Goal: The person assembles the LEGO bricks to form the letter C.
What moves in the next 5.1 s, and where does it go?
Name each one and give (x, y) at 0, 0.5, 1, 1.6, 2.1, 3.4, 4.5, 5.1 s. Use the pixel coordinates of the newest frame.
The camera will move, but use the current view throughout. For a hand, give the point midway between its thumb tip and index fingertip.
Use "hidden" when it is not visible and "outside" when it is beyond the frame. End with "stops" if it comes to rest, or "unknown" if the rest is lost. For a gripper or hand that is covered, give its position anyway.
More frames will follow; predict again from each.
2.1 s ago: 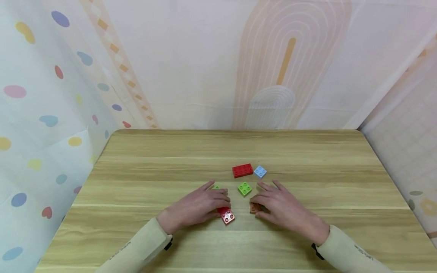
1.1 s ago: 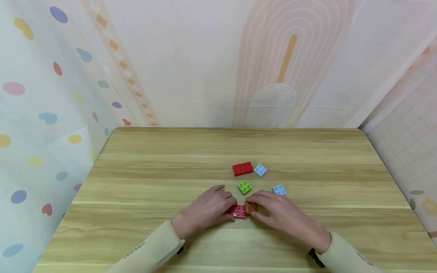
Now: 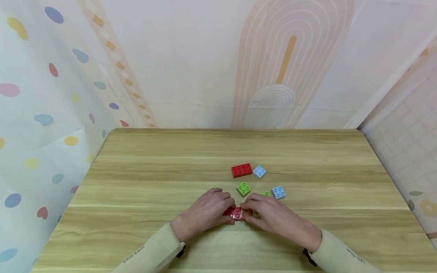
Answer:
lime green 2x2 brick: (215, 192) (215, 192) (215, 192) (214, 193) (214, 195) (223, 209) stops
left hand: (224, 215) (221, 212) (211, 197) (207, 192) (207, 194) (215, 208) (215, 210) (217, 212)

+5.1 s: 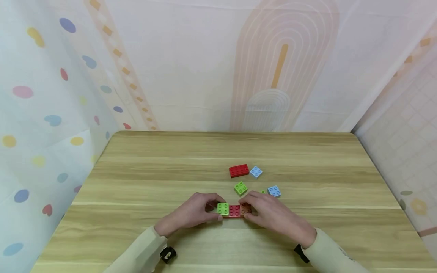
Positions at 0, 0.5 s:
right hand: (232, 208) (246, 196)

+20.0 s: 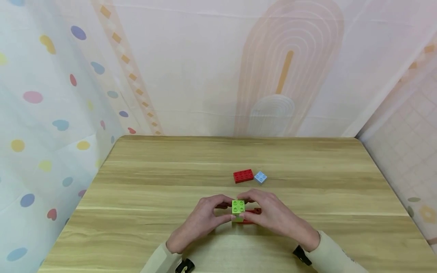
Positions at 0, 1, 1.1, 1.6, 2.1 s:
right hand: (228, 207) (237, 184) (236, 182) (230, 176) (229, 177)

